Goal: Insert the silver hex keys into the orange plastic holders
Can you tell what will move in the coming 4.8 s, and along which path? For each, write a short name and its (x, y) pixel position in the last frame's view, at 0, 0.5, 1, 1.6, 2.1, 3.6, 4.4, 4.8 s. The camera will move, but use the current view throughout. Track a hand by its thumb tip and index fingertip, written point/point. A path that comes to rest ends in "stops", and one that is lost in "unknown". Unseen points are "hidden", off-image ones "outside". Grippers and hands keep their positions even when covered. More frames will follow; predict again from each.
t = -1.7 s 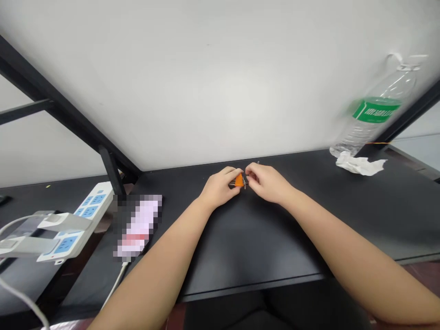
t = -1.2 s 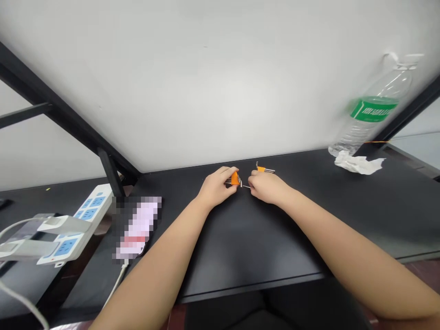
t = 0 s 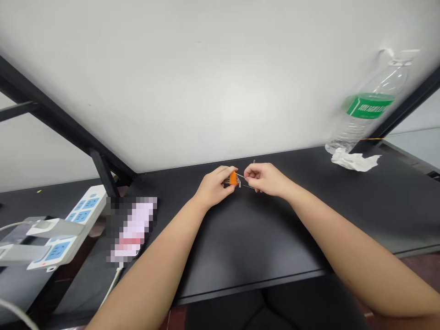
orange plastic hex key holder: (233, 179) (234, 180) (238, 182) (234, 179) (235, 180) (238, 180) (232, 178) (224, 173)
small silver hex key: (247, 187) (247, 187) (248, 187) (249, 187) (243, 176) (244, 173) hidden hidden
left hand: (233, 184)/(239, 170) (234, 185)/(241, 173) (236, 188)/(245, 175) (233, 184)/(239, 169) (235, 187)/(236, 173) (237, 185)/(241, 172) (233, 185)/(234, 172) (223, 177)/(224, 169)
right hand: (250, 182)/(248, 182) (249, 177)/(248, 179) (243, 177)/(241, 178) (258, 190)/(257, 191) (252, 179)/(250, 181) (250, 174)/(247, 178) (265, 171)/(264, 170) (257, 174)/(261, 177)

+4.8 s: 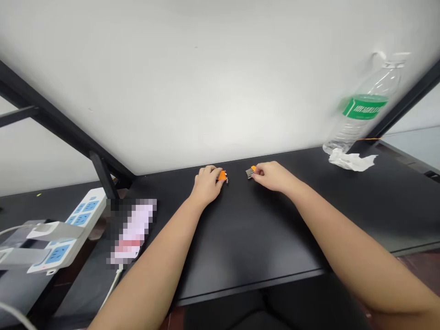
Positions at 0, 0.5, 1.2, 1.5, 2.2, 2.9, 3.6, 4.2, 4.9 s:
orange plastic hex key holder: (254, 170) (251, 174) (235, 191) (234, 190) (235, 179) (228, 178) (229, 178) (230, 179) (231, 180)
large silver hex key: hidden hidden (243, 192) (253, 190) (242, 191) stops
silver hex key: hidden hidden hidden hidden (240, 181) (240, 192) (242, 189) stops
silver hex key: hidden hidden hidden hidden hidden hidden hidden (240, 175) (243, 187)
left hand: (222, 180)/(223, 171) (228, 181)/(230, 181) (240, 197)/(236, 190) (238, 197)/(237, 183) (236, 186)/(237, 169) (229, 183)/(232, 170) (230, 183)/(232, 169) (231, 184)/(233, 171) (233, 186)/(235, 171)
right hand: (255, 176)/(259, 178) (257, 179)/(254, 178) (251, 196)/(246, 190) (264, 190)/(261, 189) (242, 185)/(244, 185) (251, 201)/(255, 200) (255, 189)/(245, 190) (250, 178)/(246, 175) (251, 187)/(248, 185)

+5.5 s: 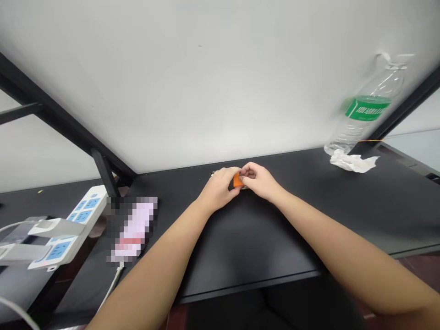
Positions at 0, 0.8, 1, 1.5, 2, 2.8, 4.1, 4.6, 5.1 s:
silver hex key: (242, 176) (249, 177) (245, 185) hidden hidden hidden hidden (246, 184) (246, 184)
small silver hex key: hidden hidden hidden hidden (243, 175) (245, 185) hidden (247, 184) hidden
small silver hex key: hidden hidden hidden hidden hidden hidden (243, 174) (250, 178) (247, 184)
right hand: (243, 180)/(243, 176) (257, 179)/(255, 180) (252, 187)/(251, 185) (244, 178)/(245, 176) (246, 182)/(240, 174) (252, 187)/(251, 185) (245, 179)/(242, 177) (259, 178)/(255, 177) (255, 179)/(249, 179)

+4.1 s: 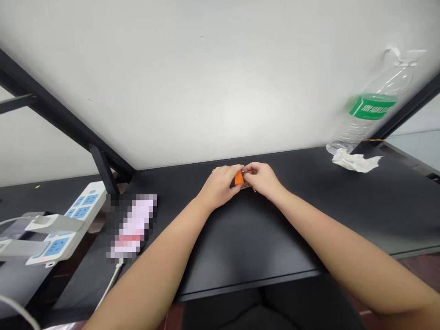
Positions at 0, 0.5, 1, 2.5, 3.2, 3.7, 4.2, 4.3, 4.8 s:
orange plastic hex key holder: (239, 179) (235, 177) (235, 177) (233, 176) (230, 171) (228, 170) (231, 171) (233, 173) (237, 172)
large silver hex key: (244, 189) (244, 189) (244, 189) (244, 189) (241, 189) (245, 172) (247, 173) (248, 175) (245, 180)
small silver hex key: (243, 172) (251, 176) (247, 182) hidden hidden hidden hidden hidden hidden
left hand: (239, 184)/(243, 168) (237, 183)/(239, 167) (237, 183)/(239, 166) (236, 182)/(236, 165) (232, 178)/(233, 163) (230, 176)/(231, 161) (232, 177)/(235, 162) (234, 178)/(237, 163) (237, 181)/(240, 163)
right hand: (246, 177)/(242, 175) (260, 177)/(256, 176) (256, 178)/(249, 178) (256, 183)/(253, 184) (253, 184)/(251, 186) (255, 168)/(249, 171) (255, 173)/(251, 174) (252, 176)/(249, 178) (239, 176)/(243, 181)

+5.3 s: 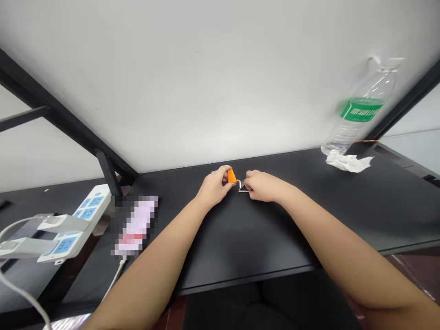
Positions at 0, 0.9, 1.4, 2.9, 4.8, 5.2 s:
silver hex key: (243, 191) (241, 183) (240, 182) hidden hidden hidden
right hand: (254, 194)/(253, 196) (247, 181)/(245, 186) (244, 185)/(240, 182) (253, 183)/(248, 185) unknown

